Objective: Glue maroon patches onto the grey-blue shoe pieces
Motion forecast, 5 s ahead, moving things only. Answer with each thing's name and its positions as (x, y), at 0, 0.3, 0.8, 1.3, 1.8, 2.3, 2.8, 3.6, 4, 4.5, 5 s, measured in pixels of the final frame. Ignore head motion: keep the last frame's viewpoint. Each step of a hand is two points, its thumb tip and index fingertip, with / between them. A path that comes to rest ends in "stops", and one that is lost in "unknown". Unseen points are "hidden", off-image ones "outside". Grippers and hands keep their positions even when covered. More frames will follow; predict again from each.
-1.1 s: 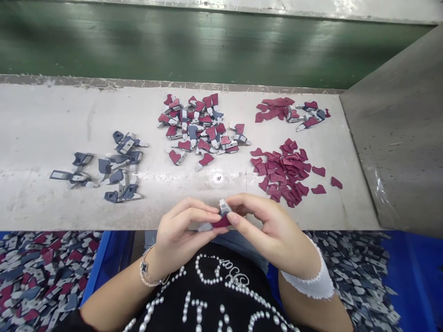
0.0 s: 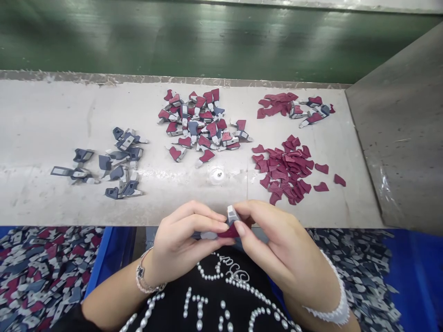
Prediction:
grey-blue shoe piece with maroon patch: (227, 226) (225, 219) (219, 228) (215, 227) (218, 235) (225, 236) (226, 239) (227, 240) (227, 241) (226, 240) (223, 241)
left hand: (228, 240)/(227, 228) (222, 229)/(219, 217) (226, 231)/(214, 228) (221, 229)/(226, 226) (221, 238)/(225, 237) (224, 248)/(229, 243) (223, 248)/(230, 247) (226, 251)/(231, 252) (225, 255)/(229, 255) (226, 252)/(229, 252) (222, 248)/(232, 245)
right hand: (237, 220)/(235, 234) (233, 224)/(220, 214) (241, 233)/(208, 218) (230, 233)/(212, 231) (228, 244)/(217, 243) (235, 247)/(215, 231) (236, 249)/(218, 236) (235, 249)/(219, 238) (233, 249)/(220, 241) (234, 244)/(224, 247) (232, 247)/(215, 230)

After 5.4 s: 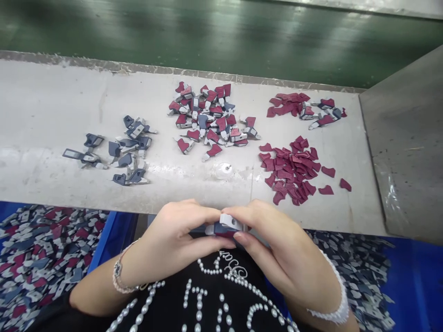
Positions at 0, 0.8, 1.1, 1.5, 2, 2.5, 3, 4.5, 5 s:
clear plastic glue bottle: (226, 171) (226, 171) (223, 173) (234, 171) (284, 200) (301, 201) (322, 221) (288, 254) (290, 244)
grey-blue shoe piece with maroon patch: (227, 226) (190, 126) hidden hidden hidden hidden hidden hidden hidden
grey-blue shoe piece: (136, 129) (136, 129) (134, 130) (131, 131) (180, 160) (187, 165) (224, 186) (220, 203) (221, 202)
left hand: (230, 240)/(229, 231) (201, 134)/(189, 125) (172, 109)/(163, 112) (143, 131)/(141, 124) (177, 148)/(180, 143) (190, 148)/(195, 169) (221, 186)/(222, 174) (231, 220)/(235, 189) (232, 219)/(234, 188)
right hand: (236, 232)/(220, 221) (246, 192)/(241, 176) (223, 185)/(221, 162) (235, 172)/(229, 152) (276, 218)/(252, 183) (286, 223)/(264, 190) (281, 237)/(270, 194) (236, 232)/(249, 215) (236, 224)/(248, 212)

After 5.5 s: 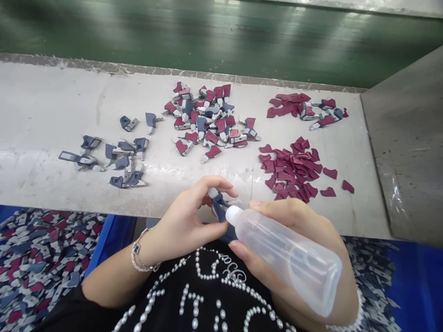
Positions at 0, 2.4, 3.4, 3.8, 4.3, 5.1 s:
clear plastic glue bottle: (286, 257) hidden (229, 171) stops
grey-blue shoe piece: (220, 206) (213, 198) (204, 191) (212, 196) (221, 194) (222, 197)
maroon patch: hidden (267, 157) (257, 153) (257, 156) (235, 201) (231, 205)
left hand: (229, 222)/(233, 190) (225, 214)/(215, 189) (209, 198)/(205, 186) (219, 203)/(211, 194) (224, 203)/(220, 193) (222, 204)/(221, 196)

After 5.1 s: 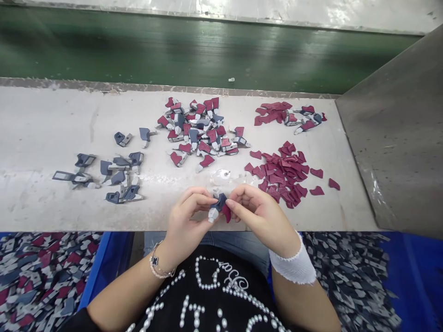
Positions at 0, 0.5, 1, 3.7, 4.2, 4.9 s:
grey-blue shoe piece: (218, 205) (209, 192) (214, 201) (211, 219) (219, 222) hidden
maroon patch: (226, 212) (222, 201) (218, 204) hidden (231, 225) hidden
left hand: (218, 211)/(217, 203) (211, 200)/(206, 193) (213, 208)/(211, 200) (223, 236)/(206, 226) (218, 233)/(217, 232) (149, 127)/(147, 121)
right hand: (225, 200)/(229, 207) (217, 205)/(218, 197) (221, 200)/(225, 201) (213, 215)/(216, 223) (225, 231)/(209, 219) (214, 182)/(211, 171)

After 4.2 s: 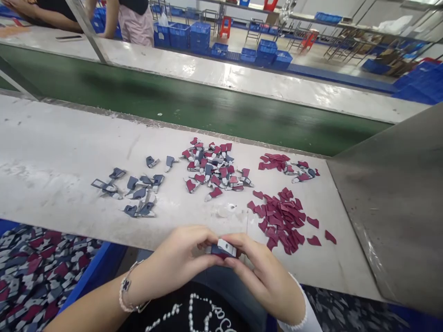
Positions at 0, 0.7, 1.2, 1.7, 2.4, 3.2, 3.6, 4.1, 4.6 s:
clear plastic glue bottle: (229, 211) (225, 210) (242, 220) (269, 238) (270, 237) (271, 269) (265, 273) (262, 274) (263, 276)
grey-blue shoe piece: (170, 162) (170, 162) (170, 160) (173, 163) (201, 220) (216, 233) (219, 241) stops
left hand: (222, 260)/(221, 258) (178, 157)/(176, 152) (172, 166)/(171, 156) (171, 158)/(176, 151) (205, 224)/(199, 218) (225, 248)/(219, 224) (220, 257)/(225, 232) (223, 259)/(227, 235) (223, 257)/(228, 236)
right hand: (228, 258)/(216, 244) (222, 212)/(220, 201) (244, 234)/(238, 208) (274, 253)/(258, 223) (264, 251)/(254, 220) (242, 262)/(252, 242) (235, 261)/(247, 252) stops

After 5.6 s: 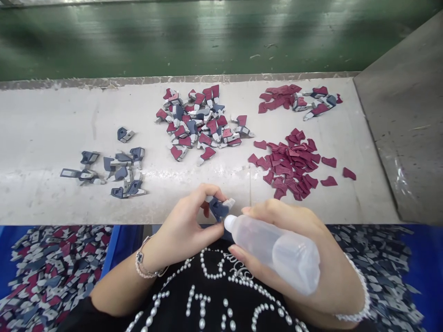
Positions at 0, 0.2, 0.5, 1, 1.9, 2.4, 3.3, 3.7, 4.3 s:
clear plastic glue bottle: (275, 251) (276, 250) (277, 256) (285, 250) (283, 245) (246, 172) (223, 172) stops
grey-blue shoe piece: (219, 208) (220, 210) (218, 207) (219, 209) (219, 211) (199, 196) (207, 198) (222, 195) (227, 199)
maroon patch: (253, 160) (253, 160) (253, 160) (253, 160) (253, 160) (253, 159) (252, 159) (229, 203) (227, 203)
left hand: (220, 221)/(224, 201) (220, 224)/(226, 205) (217, 221)/(223, 201) (217, 221)/(224, 203) (220, 223)/(225, 205) (206, 203)/(198, 192) (212, 203)/(204, 197) (227, 202)/(217, 198) (226, 210)/(222, 204)
right hand: (231, 247)/(249, 240) (231, 247)/(250, 239) (237, 253)/(252, 246) (242, 242)/(255, 240) (239, 239)/(251, 230) (240, 185)/(241, 152) (251, 161)/(244, 154) (233, 204)/(228, 202) (228, 203)/(243, 204)

